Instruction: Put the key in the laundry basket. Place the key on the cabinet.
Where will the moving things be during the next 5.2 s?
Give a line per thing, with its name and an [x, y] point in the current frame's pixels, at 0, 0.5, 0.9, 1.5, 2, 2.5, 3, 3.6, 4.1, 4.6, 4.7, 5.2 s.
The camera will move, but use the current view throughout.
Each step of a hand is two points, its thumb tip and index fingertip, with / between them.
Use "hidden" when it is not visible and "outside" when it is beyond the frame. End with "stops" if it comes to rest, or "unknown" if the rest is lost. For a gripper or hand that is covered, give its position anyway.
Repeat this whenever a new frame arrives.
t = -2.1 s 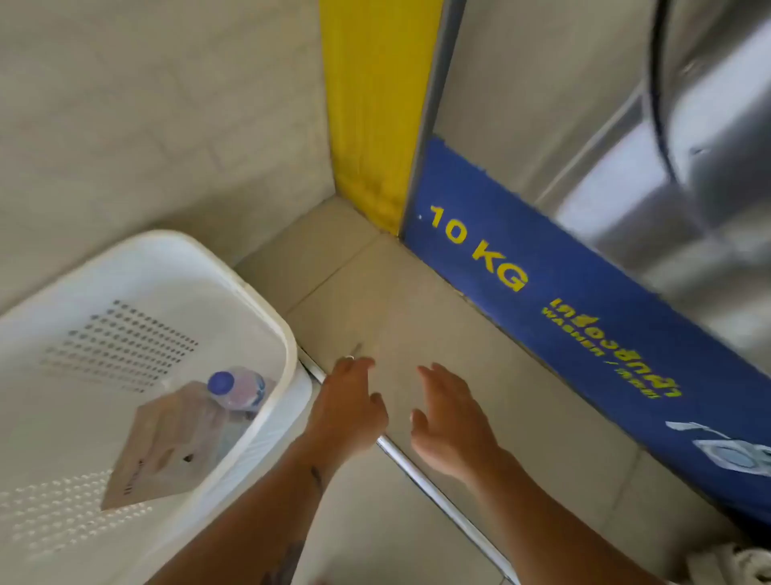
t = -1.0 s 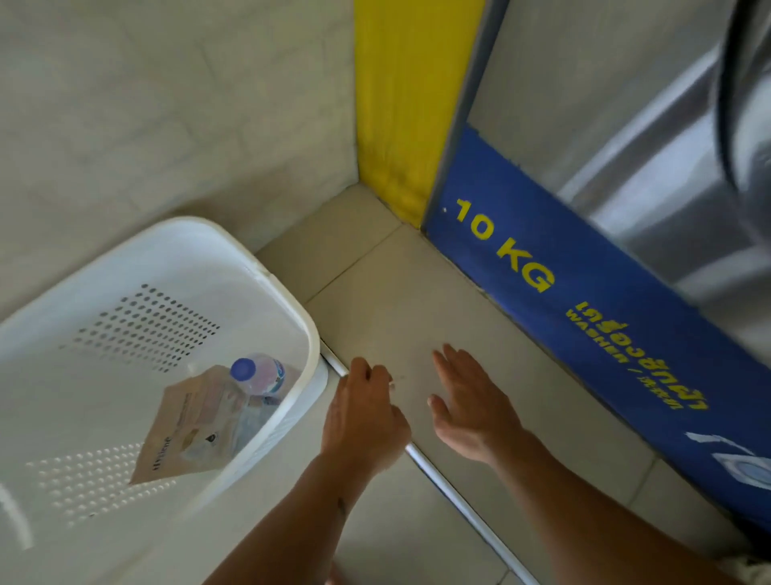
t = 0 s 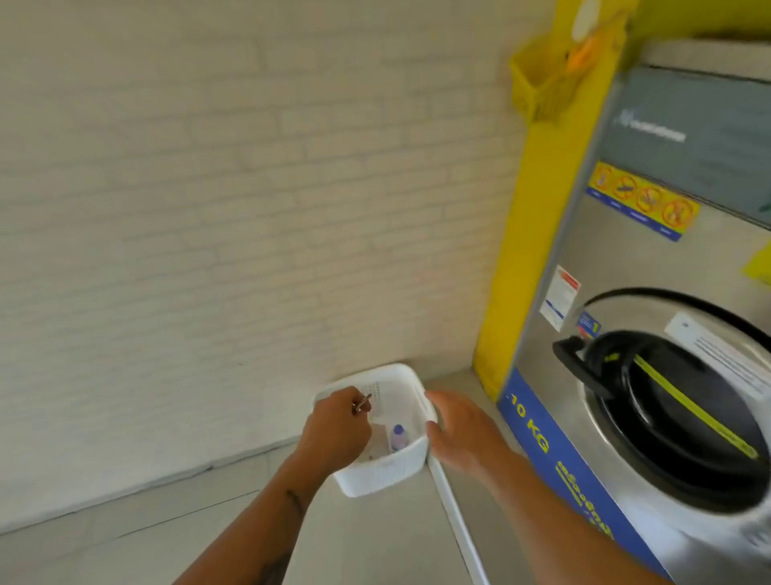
small bunch of metal keys: [360, 405] outside outside hidden hidden hidden hidden hidden hidden outside outside hidden
left hand: [350, 410]/[363, 406] outside/[18, 533] outside unknown
right hand: [422, 418]/[420, 384] [144, 487]/[147, 435] outside outside unknown

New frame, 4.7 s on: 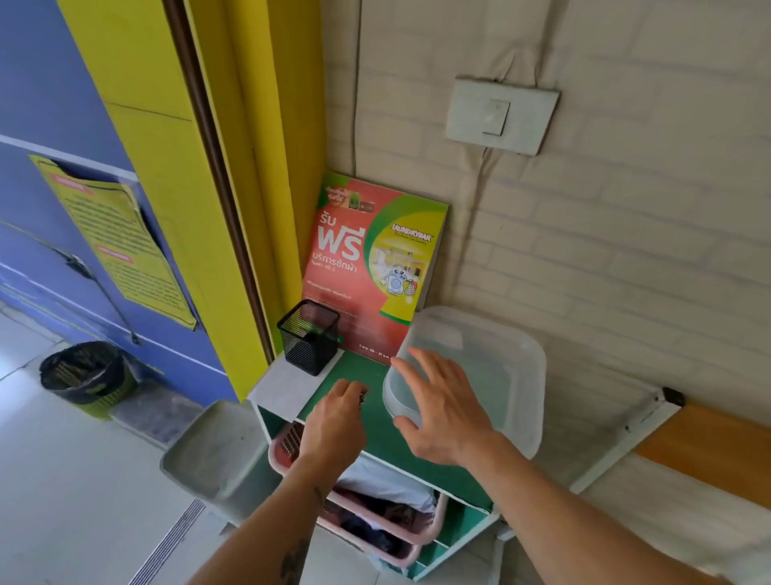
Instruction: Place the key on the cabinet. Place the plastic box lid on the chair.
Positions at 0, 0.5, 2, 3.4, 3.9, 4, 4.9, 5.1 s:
small bunch of metal keys: [363, 397] hidden hidden [352, 410] stops
clear plastic box lid: [466, 375] [466, 375] [466, 374] [470, 368] [511, 378] [546, 396] outside outside
left hand: [355, 408]/[364, 388] [363, 409]/[370, 383] [380, 394]/[389, 376] [437, 367]/[418, 329] [486, 376]/[472, 331] [512, 390]/[498, 341] outside/[638, 545] outside/[621, 567]
right hand: [396, 417]/[398, 358] [397, 413]/[410, 353] [401, 397]/[425, 351] [498, 373]/[523, 359] [554, 404]/[584, 382] [585, 424]/[616, 402] outside outside

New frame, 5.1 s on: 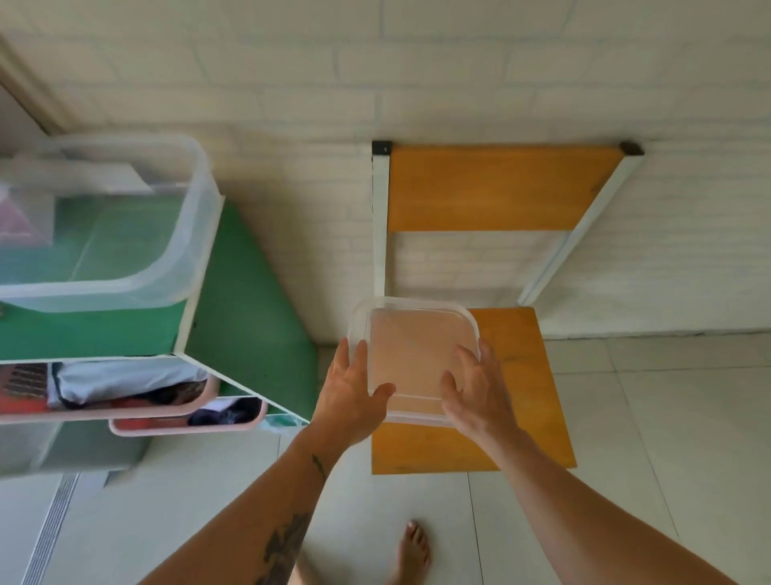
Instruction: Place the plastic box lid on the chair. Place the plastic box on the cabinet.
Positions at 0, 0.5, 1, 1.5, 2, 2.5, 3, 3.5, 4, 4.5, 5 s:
clear plastic box lid: [413, 359] [428, 383] [419, 379] stops
left hand: [396, 385]/[373, 338] [408, 409]/[390, 368] [383, 380]/[383, 353] [274, 291]/[295, 262] outside/[6, 221] outside outside/[7, 295] outside [40, 224]/[80, 206] [47, 231]/[84, 211] [22, 192]/[67, 180]
right hand: [443, 370]/[457, 348] [447, 398]/[459, 378] [432, 376]/[445, 350] [330, 271]/[343, 231] [121, 213]/[151, 176] [122, 222]/[159, 178] [129, 232]/[167, 189] [129, 233]/[169, 191] [123, 232]/[165, 188] [122, 233]/[165, 188] [123, 219]/[168, 172]

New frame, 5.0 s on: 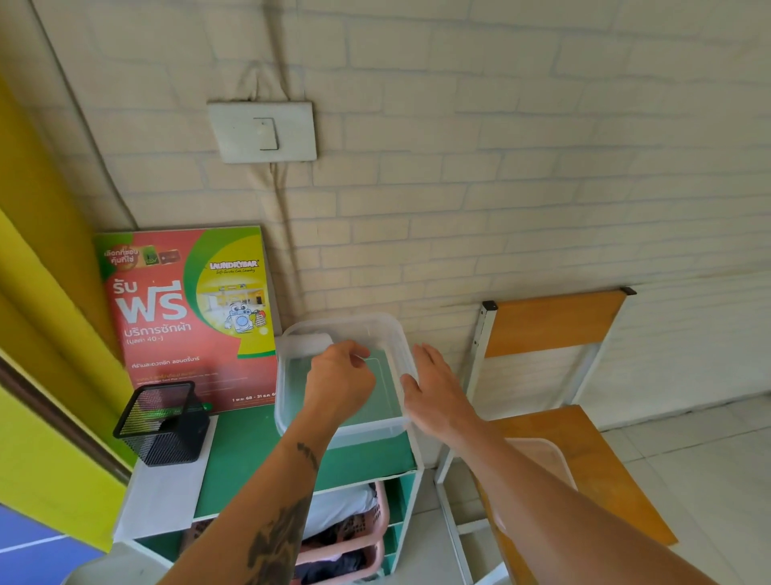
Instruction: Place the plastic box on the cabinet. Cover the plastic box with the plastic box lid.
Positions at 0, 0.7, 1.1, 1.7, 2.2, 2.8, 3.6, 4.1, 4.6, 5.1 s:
clear plastic box lid: [532, 473] [532, 473] [532, 473] [535, 482] [542, 481] [580, 402] [408, 346] [347, 368] stops
left hand: [357, 363]/[371, 352] [539, 430]/[547, 421] [535, 498]/[535, 486] [518, 510]/[503, 478] [520, 495]/[503, 466] [550, 400]/[530, 372] [352, 359]/[340, 326] [295, 392]/[284, 358] [306, 375]/[299, 346] [329, 363]/[318, 332]
right hand: [410, 372]/[420, 340] [581, 447]/[575, 428] [587, 488]/[581, 481] [569, 501]/[567, 484] [568, 489]/[576, 476] [619, 408]/[619, 386] [452, 342]/[456, 314] [385, 367]/[395, 338] [382, 361]/[390, 333] [361, 355]/[369, 318]

